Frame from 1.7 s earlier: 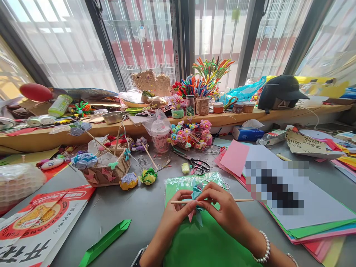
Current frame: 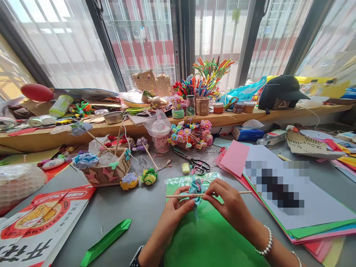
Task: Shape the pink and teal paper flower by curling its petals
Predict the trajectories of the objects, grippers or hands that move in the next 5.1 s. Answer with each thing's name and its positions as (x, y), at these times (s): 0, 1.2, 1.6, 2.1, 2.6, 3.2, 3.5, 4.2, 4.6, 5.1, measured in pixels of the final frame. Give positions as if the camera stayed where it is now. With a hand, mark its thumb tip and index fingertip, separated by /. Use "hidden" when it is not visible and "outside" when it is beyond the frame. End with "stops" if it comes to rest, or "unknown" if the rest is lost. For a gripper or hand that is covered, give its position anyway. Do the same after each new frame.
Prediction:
pink and teal paper flower: (196, 192) (192, 192) (193, 194) (193, 194) (192, 192) (195, 199) (195, 199) (196, 202) stops
thin wooden stick: (209, 194) (206, 196) (205, 193) (203, 199) (202, 199) (207, 192) (207, 188) (207, 193) (208, 191) (209, 190)
left hand: (195, 198)/(191, 188) (195, 201)/(192, 193) (194, 203)/(192, 196) (195, 202)/(189, 199) (192, 202)/(188, 186) (191, 210)/(190, 192) (189, 208)/(192, 192) (194, 205)/(196, 196) (193, 205)/(195, 198) (194, 207)/(194, 201)
right hand: (205, 194)/(207, 200) (207, 195)/(205, 192) (202, 196)/(202, 197) (203, 200)/(203, 206) (203, 200)/(202, 205) (207, 202)/(201, 187) (205, 203)/(199, 187) (204, 201)/(200, 196) (205, 202)/(200, 196) (203, 204)/(203, 199)

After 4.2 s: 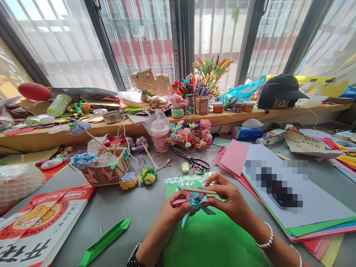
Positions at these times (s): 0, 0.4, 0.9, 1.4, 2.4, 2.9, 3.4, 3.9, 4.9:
pink and teal paper flower: (195, 201) (195, 201) (196, 201) (191, 195) (201, 205) (190, 196) (193, 196) (194, 199) (194, 202)
thin wooden stick: (207, 192) (207, 190) (208, 190) (208, 185) (209, 193) (205, 186) (213, 194) (212, 196) (211, 198)
left hand: (193, 205)/(196, 195) (192, 204)/(194, 197) (193, 206)/(193, 201) (194, 200)/(189, 191) (192, 196)/(195, 197) (188, 193)/(188, 193) (191, 197)/(192, 192) (195, 201)/(194, 197) (191, 194)/(196, 202)
right hand: (203, 200)/(199, 196) (204, 201)/(200, 195) (203, 203)/(203, 199) (204, 197)/(199, 182) (203, 196)/(203, 198) (210, 188)/(202, 190) (204, 194)/(201, 193) (203, 197)/(197, 195) (200, 198)/(197, 202)

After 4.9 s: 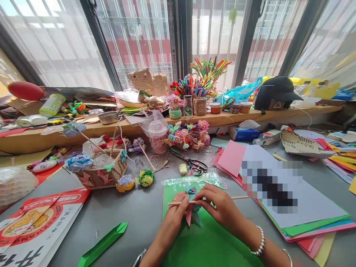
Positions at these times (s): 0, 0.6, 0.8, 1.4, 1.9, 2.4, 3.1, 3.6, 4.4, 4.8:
pink and teal paper flower: (192, 204) (195, 203) (194, 207) (194, 205) (195, 207) (194, 206) (195, 206) (195, 201) (195, 197) (196, 196)
left hand: (189, 196)/(194, 204) (187, 201)/(183, 191) (192, 204)/(191, 204) (190, 204)/(190, 203) (191, 204)/(180, 198) (191, 205)/(181, 201) (192, 206)/(184, 198) (191, 204)/(190, 206) (192, 205)/(192, 205) (192, 204)/(188, 198)

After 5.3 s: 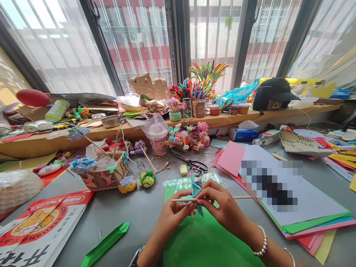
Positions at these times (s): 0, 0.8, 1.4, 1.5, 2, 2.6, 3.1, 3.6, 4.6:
pink and teal paper flower: (196, 194) (194, 197) (192, 196) (191, 196) (192, 194) (192, 194) (193, 198) (193, 198) (189, 200)
left hand: (194, 205)/(192, 194) (196, 206)/(191, 198) (194, 202)/(188, 197) (195, 203)/(189, 198) (195, 204)/(191, 199) (195, 203)/(191, 198) (188, 199)/(190, 194) (192, 204)/(192, 197) (192, 200)/(192, 208)
right hand: (200, 199)/(197, 202) (198, 205)/(196, 207) (203, 194)/(199, 194) (202, 194)/(199, 194) (204, 193)/(200, 191) (202, 193)/(197, 192) (199, 197)/(195, 197) (199, 199)/(193, 198) (199, 201)/(192, 200)

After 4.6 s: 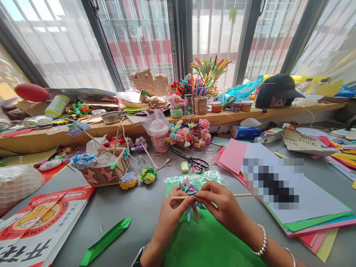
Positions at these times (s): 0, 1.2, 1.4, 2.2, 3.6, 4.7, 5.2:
left hand: (194, 197)/(193, 205) (194, 200)/(197, 202) (194, 201)/(197, 202) (193, 200)/(197, 204) (193, 204)/(190, 182) (190, 203)/(197, 198) (190, 201)/(198, 197)
right hand: (200, 198)/(193, 197) (201, 192)/(198, 198) (199, 195)/(196, 201) (199, 198)/(197, 202) (203, 199)/(202, 205) stops

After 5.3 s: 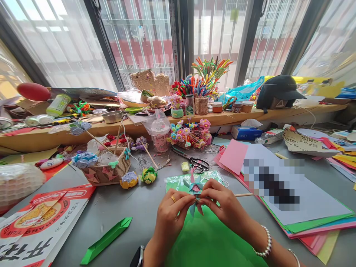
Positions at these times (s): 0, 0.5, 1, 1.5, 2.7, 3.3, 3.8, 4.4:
pink and teal paper flower: (195, 192) (195, 191) (196, 191) (193, 191) (194, 200) (194, 201) (194, 204) (194, 205)
thin wooden stick: (215, 197) (218, 195) (216, 195) (215, 196) (212, 203) (211, 200) (212, 202) (214, 203)
left hand: (191, 201)/(198, 198) (188, 202)/(199, 198) (192, 203)/(196, 198) (189, 201)/(194, 201) (184, 194)/(188, 178) (192, 200)/(194, 184) (196, 210)/(197, 187) (197, 211)/(196, 186)

